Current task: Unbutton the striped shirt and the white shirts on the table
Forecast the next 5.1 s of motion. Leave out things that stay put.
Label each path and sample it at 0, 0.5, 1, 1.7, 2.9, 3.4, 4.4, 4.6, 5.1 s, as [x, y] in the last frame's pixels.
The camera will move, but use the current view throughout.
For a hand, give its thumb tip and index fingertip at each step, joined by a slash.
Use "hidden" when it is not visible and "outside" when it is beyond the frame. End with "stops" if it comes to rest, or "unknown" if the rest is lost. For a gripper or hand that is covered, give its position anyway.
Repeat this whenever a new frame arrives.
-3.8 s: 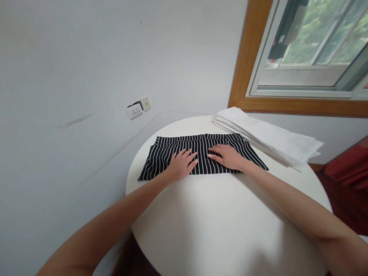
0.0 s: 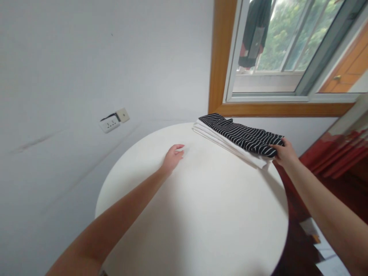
black and white striped shirt: [243, 136] [242, 139] [242, 139] [242, 139] [243, 140] [235, 143] [186, 175] [189, 175] [189, 171]
left hand: [184, 151]/[184, 147] [181, 170]/[180, 159] [186, 176]/[184, 166] [186, 176]/[185, 166] [186, 176]/[185, 167] [186, 177]/[184, 167] [178, 170]/[173, 157] [177, 170]/[174, 163] [172, 166]/[173, 164]
right hand: [268, 142]/[279, 135] [217, 161]/[215, 152] [206, 171]/[205, 164] unknown

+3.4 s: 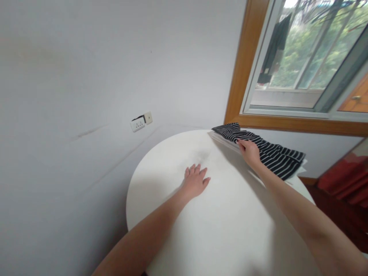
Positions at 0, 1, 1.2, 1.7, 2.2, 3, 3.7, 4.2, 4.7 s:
black and white striped shirt: [261, 150] [213, 176] [214, 177] [213, 173] [212, 173] [217, 202] [218, 206] [219, 208] [218, 211]
left hand: [209, 179]/[207, 170] [202, 171]/[196, 159] [201, 171]/[197, 165] [196, 167]/[196, 165] [193, 161]/[193, 158] [208, 180]/[208, 177] [196, 164]/[198, 163] [196, 156]/[199, 162] [203, 167]/[208, 161]
right hand: [239, 144]/[236, 143] [222, 180]/[218, 167] [226, 170]/[227, 161] [228, 167]/[227, 162] [226, 165]/[227, 165] [228, 184]/[222, 178] [230, 158]/[230, 160] [238, 150]/[232, 151] [214, 168]/[206, 161]

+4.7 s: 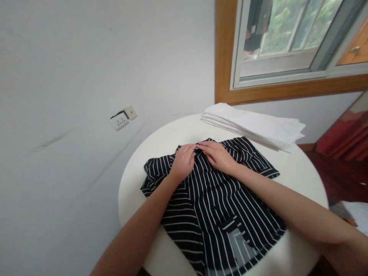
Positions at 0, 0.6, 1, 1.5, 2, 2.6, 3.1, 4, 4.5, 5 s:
left hand: [194, 153]/[199, 147] [197, 155]/[202, 151] [199, 156]/[202, 151] [199, 155]/[202, 153] [189, 148]/[190, 147] [199, 156]/[201, 151] [200, 157]/[201, 154] [192, 149]/[193, 148] [186, 147]/[189, 143] [184, 146]/[187, 142]
right hand: [206, 153]/[196, 147] [207, 154]/[205, 152] [207, 152]/[206, 151] [207, 152]/[206, 151] [213, 144]/[213, 146] [218, 138]/[220, 142] [220, 139]/[222, 141] [224, 139]/[226, 140] [206, 158]/[200, 148] [213, 143]/[211, 148]

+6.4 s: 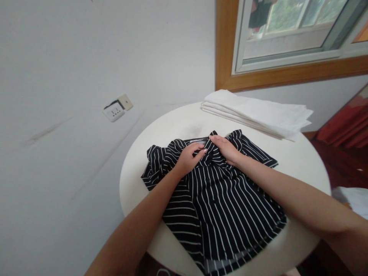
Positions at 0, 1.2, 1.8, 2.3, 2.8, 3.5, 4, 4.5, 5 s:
left hand: [206, 151]/[206, 150] [199, 146]/[201, 149] [202, 149]/[203, 151] [198, 147]/[201, 151] [201, 148]/[202, 151] [160, 131]/[164, 133] [190, 142]/[196, 138] [199, 150]/[203, 148] [190, 146]/[194, 145]
right hand: [210, 137]/[210, 142] [205, 149]/[204, 144] [205, 152]/[204, 152] [205, 152]/[202, 151] [205, 151]/[204, 152] [218, 134]/[216, 134] [217, 139]/[209, 128] [207, 147]/[205, 148] [213, 147]/[204, 147]

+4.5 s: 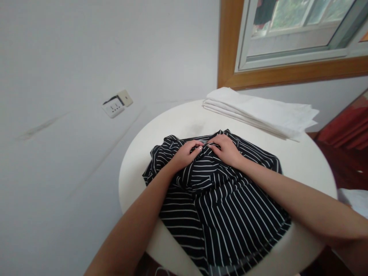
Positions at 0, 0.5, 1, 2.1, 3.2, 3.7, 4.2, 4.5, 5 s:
black and white striped shirt: [214, 196] [215, 197] [214, 196] [214, 195] [214, 195] [215, 195] [215, 188] stops
left hand: [201, 149]/[204, 146] [191, 144]/[196, 143] [194, 142]/[199, 144] [197, 144]/[197, 143] [202, 149]/[203, 154] [194, 139]/[198, 142] [176, 134]/[178, 132] [198, 143]/[202, 138] [200, 148]/[206, 145]
right hand: [209, 146]/[206, 146] [216, 145]/[206, 145] [217, 143]/[208, 144] [216, 144]/[207, 146] [205, 153]/[206, 153] [212, 144]/[211, 146] [221, 132]/[223, 133] stops

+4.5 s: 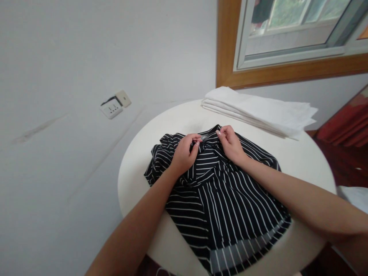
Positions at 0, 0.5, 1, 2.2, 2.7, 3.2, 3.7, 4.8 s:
black and white striped shirt: [216, 189] [215, 189] [214, 189] [215, 190] [211, 180] [210, 184] [214, 181] [214, 178]
left hand: [198, 143]/[201, 138] [200, 148]/[205, 145] [199, 146]/[203, 141] [202, 148]/[201, 151] [178, 134]/[176, 132] [195, 145]/[198, 137] [200, 151]/[200, 148] [175, 142]/[181, 143]
right hand: [218, 133]/[221, 135] [220, 131]/[222, 134] [218, 132]/[221, 136] [208, 153]/[207, 154] [219, 134]/[219, 131] [206, 163]/[205, 161] [226, 132]/[220, 130] [213, 151]/[214, 149]

